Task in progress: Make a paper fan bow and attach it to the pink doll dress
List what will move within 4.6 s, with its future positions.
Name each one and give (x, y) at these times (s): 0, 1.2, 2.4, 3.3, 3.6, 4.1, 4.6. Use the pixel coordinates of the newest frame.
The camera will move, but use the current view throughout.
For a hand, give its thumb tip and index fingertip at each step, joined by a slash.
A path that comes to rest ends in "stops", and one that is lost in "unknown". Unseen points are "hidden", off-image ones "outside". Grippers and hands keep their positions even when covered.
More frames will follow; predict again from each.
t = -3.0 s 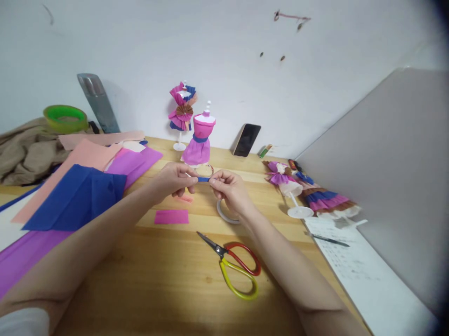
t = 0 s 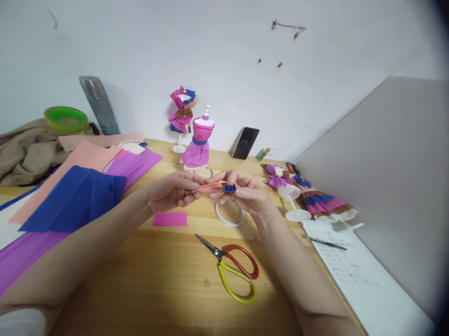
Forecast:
small blue pleated paper: (229, 189) (237, 172) (206, 177) (204, 179) (203, 178) (204, 178) (200, 183)
left hand: (202, 187)/(206, 188) (203, 187)/(202, 187) (205, 188)/(207, 191) (202, 186)/(202, 189) (200, 186)/(201, 188) (202, 186)/(203, 181) (201, 193)/(207, 176)
right hand: (235, 190)/(231, 190) (234, 177)/(229, 176) (217, 184)/(215, 188) (211, 188)/(208, 193) (210, 190)/(206, 196) stops

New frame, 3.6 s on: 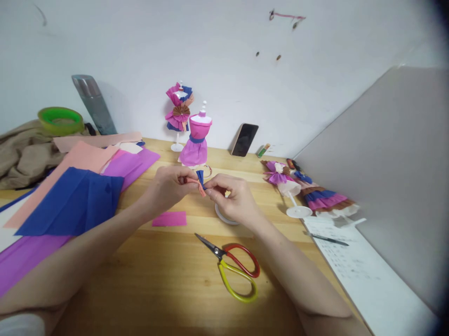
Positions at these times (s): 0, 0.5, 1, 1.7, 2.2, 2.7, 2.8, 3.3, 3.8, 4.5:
small blue pleated paper: (201, 177) (202, 177) (197, 182) (199, 181) (202, 181) (207, 187) (207, 186) (203, 185) stops
left hand: (197, 185)/(199, 187) (200, 186)/(201, 181) (199, 193)/(205, 175) (203, 190)/(204, 177) (205, 192)/(204, 179) (203, 188)/(203, 195) (204, 189)/(208, 192) (199, 189)/(206, 189) (197, 190)/(202, 191) (200, 186)/(203, 187)

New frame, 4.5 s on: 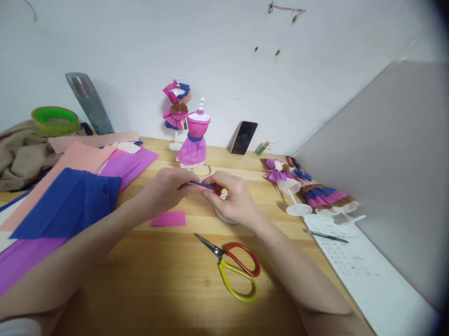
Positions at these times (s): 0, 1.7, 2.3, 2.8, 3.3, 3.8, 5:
small blue pleated paper: (201, 185) (197, 190) (199, 215) (200, 209) (199, 196) (200, 186) hidden
small peach pleated paper: (201, 189) (200, 192) (202, 219) (203, 211) (206, 195) (203, 188) (201, 179)
left hand: (198, 186)/(202, 187) (203, 191)/(196, 199) (207, 220)/(198, 227) (207, 216)/(201, 219) unknown
right hand: (205, 190)/(205, 191) (206, 192)/(207, 195) (203, 212)/(202, 212) (203, 210)/(200, 208) (204, 196)/(208, 199) (203, 188)/(208, 191) (233, 194)/(230, 196)

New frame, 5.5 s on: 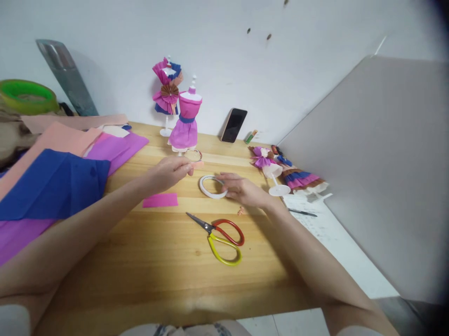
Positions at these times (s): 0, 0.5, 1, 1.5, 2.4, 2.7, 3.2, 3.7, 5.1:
small blue pleated paper: hidden hidden hidden hidden (176, 184) (176, 184) (177, 184) (178, 184) (192, 201)
small peach pleated paper: (196, 165) (190, 160) (180, 184) (179, 185) (176, 188) (176, 186) (168, 179) (179, 188) (190, 204)
thin white tape roll: (213, 187) (199, 186) (188, 193) (186, 189) (185, 197) (182, 196) (180, 185) (188, 184) (194, 182)
left hand: (190, 166)/(189, 176) (183, 164)/(184, 174) (180, 185)/(177, 198) unknown
right hand: (225, 193)/(222, 195) (207, 190)/(208, 190) (191, 196)/(191, 199) (190, 195)/(189, 199) (188, 204)/(185, 207) (187, 203)/(190, 211) (206, 183)/(207, 189) (196, 191)/(193, 194) (207, 192)/(201, 194)

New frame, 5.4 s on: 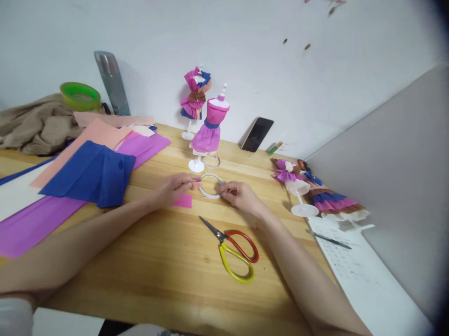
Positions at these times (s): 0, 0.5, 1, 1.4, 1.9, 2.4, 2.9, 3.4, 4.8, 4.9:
small blue pleated paper: (197, 180) (193, 180) (188, 180) (188, 178) (189, 179) (183, 171) (190, 179) (192, 180) (179, 174) (178, 174)
small peach pleated paper: (196, 184) (185, 172) (188, 183) (189, 180) (189, 182) (185, 174) (191, 181) (193, 183) (177, 179) (177, 179)
small pink paper rectangle: (180, 202) (180, 202) (185, 199) (189, 197) (189, 194) (192, 200) (192, 199) (193, 194) (189, 196) (189, 196)
left hand: (193, 185)/(199, 187) (182, 175)/(185, 183) (183, 184)/(191, 185) (184, 183)/(190, 185) (185, 184)/(190, 186) (182, 178)/(184, 185) (187, 184)/(184, 194) (187, 185)/(192, 188) (177, 179)/(178, 180) (177, 180)/(178, 174)
right hand: (222, 193)/(217, 193) (185, 200)/(184, 199) (194, 200)/(195, 204) (195, 199)/(192, 193) (199, 194)/(202, 196) stops

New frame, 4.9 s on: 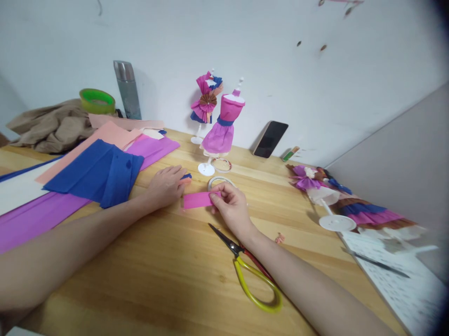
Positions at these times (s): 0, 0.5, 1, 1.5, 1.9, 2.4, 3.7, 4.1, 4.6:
small pink paper rectangle: (199, 200) (199, 200) (201, 197) (198, 202) (190, 210) (196, 210) (199, 205) (198, 202) (200, 208)
left hand: (186, 181)/(187, 177) (188, 176)/(181, 181) (203, 195)/(194, 197) (197, 202)/(193, 202) (194, 199)/(187, 208) (200, 210)/(190, 211) (196, 202)/(189, 210) (192, 199)/(187, 201) (186, 186)/(194, 196)
right hand: (209, 194)/(212, 196) (209, 194)/(212, 196) (211, 189)/(213, 193) (205, 194)/(209, 201) (191, 216)/(195, 206) (197, 215)/(198, 214) (201, 199)/(207, 204) (203, 201)/(206, 199) (210, 196)/(208, 203)

